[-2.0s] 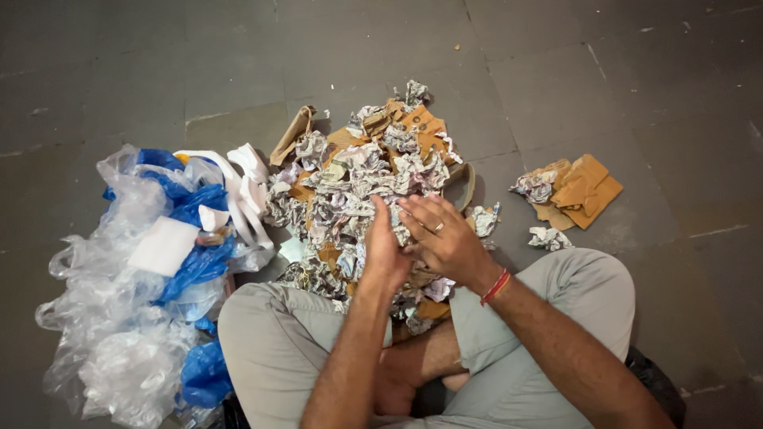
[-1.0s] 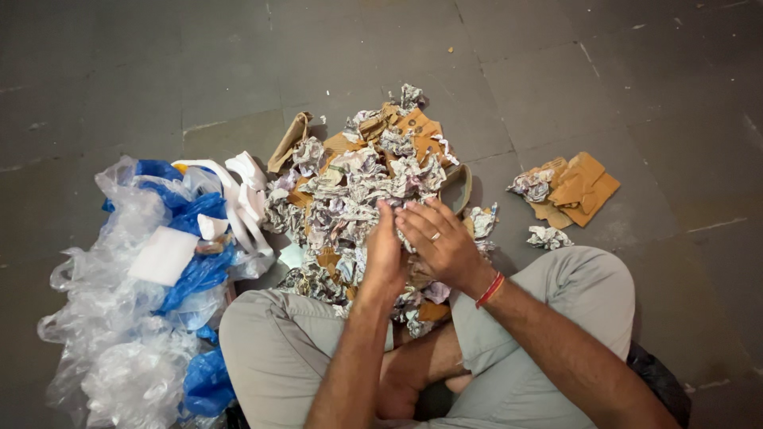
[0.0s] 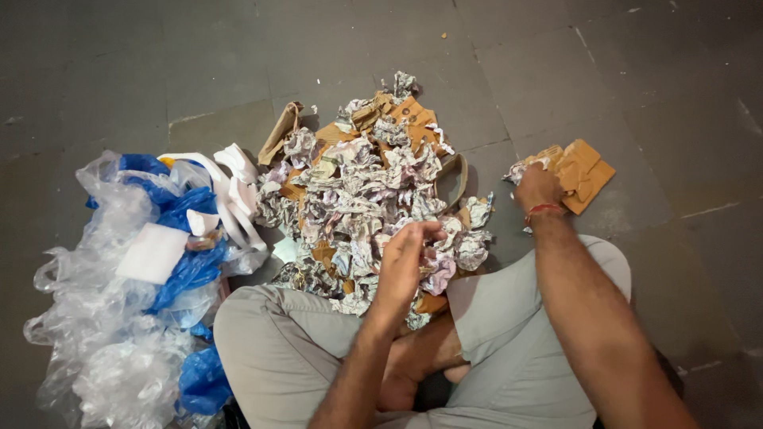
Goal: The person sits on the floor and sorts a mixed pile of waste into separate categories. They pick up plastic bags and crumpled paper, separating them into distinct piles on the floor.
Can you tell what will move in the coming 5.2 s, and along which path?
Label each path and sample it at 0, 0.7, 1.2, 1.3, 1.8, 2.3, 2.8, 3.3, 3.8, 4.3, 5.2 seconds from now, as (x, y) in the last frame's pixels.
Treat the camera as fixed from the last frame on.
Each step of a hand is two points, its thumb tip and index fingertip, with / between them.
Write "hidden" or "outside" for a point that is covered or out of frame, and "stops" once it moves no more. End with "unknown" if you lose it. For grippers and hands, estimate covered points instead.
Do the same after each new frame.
crumpled newspaper scrap: (478, 211) (465, 210) (475, 207) (468, 204) (409, 226) (399, 237) (424, 241) (419, 245) (414, 237) (417, 239) (418, 231)
left hand: (413, 226)/(439, 227) (406, 237)/(427, 238) (413, 234)/(425, 234) (416, 231)/(421, 226) (402, 228)/(415, 223) (349, 221)/(378, 228) (416, 226)/(419, 224) (397, 213)/(407, 218) (359, 213)/(387, 224) (391, 221)/(396, 211) (372, 214)/(405, 203)
right hand: (524, 185)/(537, 170) (464, 214)/(467, 197) (484, 199)/(480, 186) (479, 202)/(476, 193) (412, 244)/(405, 223) (416, 242)/(406, 228) (416, 240)/(410, 236) (411, 252)/(408, 246) (405, 252)/(393, 238) (407, 251)/(404, 243) (410, 251)/(401, 238)

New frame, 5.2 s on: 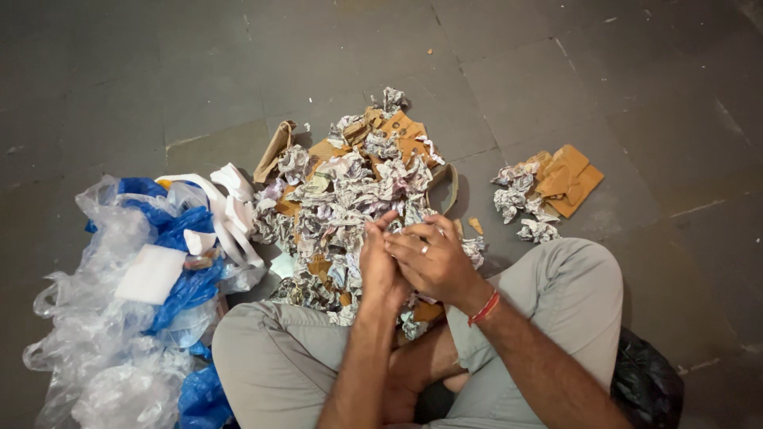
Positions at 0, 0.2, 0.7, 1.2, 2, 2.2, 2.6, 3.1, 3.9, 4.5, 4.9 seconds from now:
crumpled newspaper scrap: (395, 238) (399, 243) (522, 170) (520, 190) stops
crumpled newspaper with green print: (473, 250) (473, 250) (473, 250) (449, 255) (346, 246) (355, 242) (368, 240) (371, 254) (362, 267) (331, 283) (362, 271)
left hand: (363, 224)/(395, 212) (369, 224)/(412, 221) (407, 254)/(428, 251) (394, 259)/(406, 255) (415, 265)/(395, 237) (401, 261)/(388, 243) (410, 267)/(391, 244) (372, 259)/(389, 249) (385, 245)/(391, 241) (410, 260)/(404, 233) (379, 244)/(401, 236)
right hand: (400, 259)/(390, 246) (404, 245)/(391, 235) (522, 178)/(527, 168) (468, 258)/(466, 224) (427, 258)/(418, 242) (413, 263)/(402, 244) (417, 260)/(406, 252) (394, 282)/(397, 234) (394, 270)/(408, 252) (403, 271)/(402, 241) (380, 298)/(374, 270)

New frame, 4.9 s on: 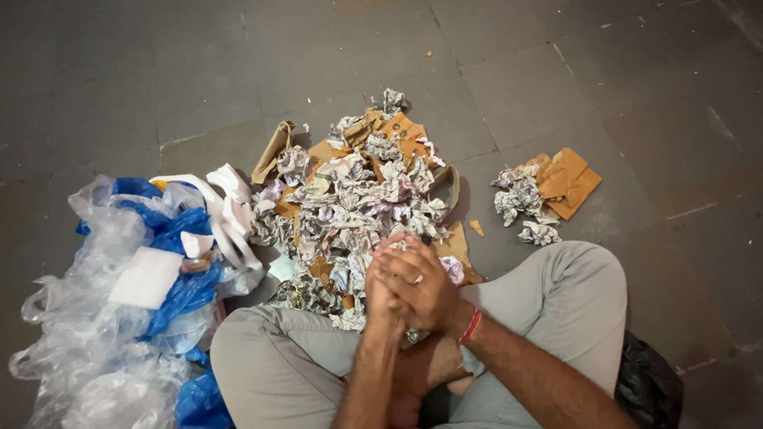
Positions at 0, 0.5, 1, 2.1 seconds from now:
crumpled newspaper with green print: (403, 262) (422, 268) (394, 276) (518, 172)
left hand: (381, 244)/(403, 236) (396, 251)/(443, 252) (360, 243)/(410, 235) (409, 248)/(427, 238)
right hand: (384, 297)/(378, 270) (412, 260)/(427, 273) (383, 309)/(379, 268) (490, 185)/(504, 157)

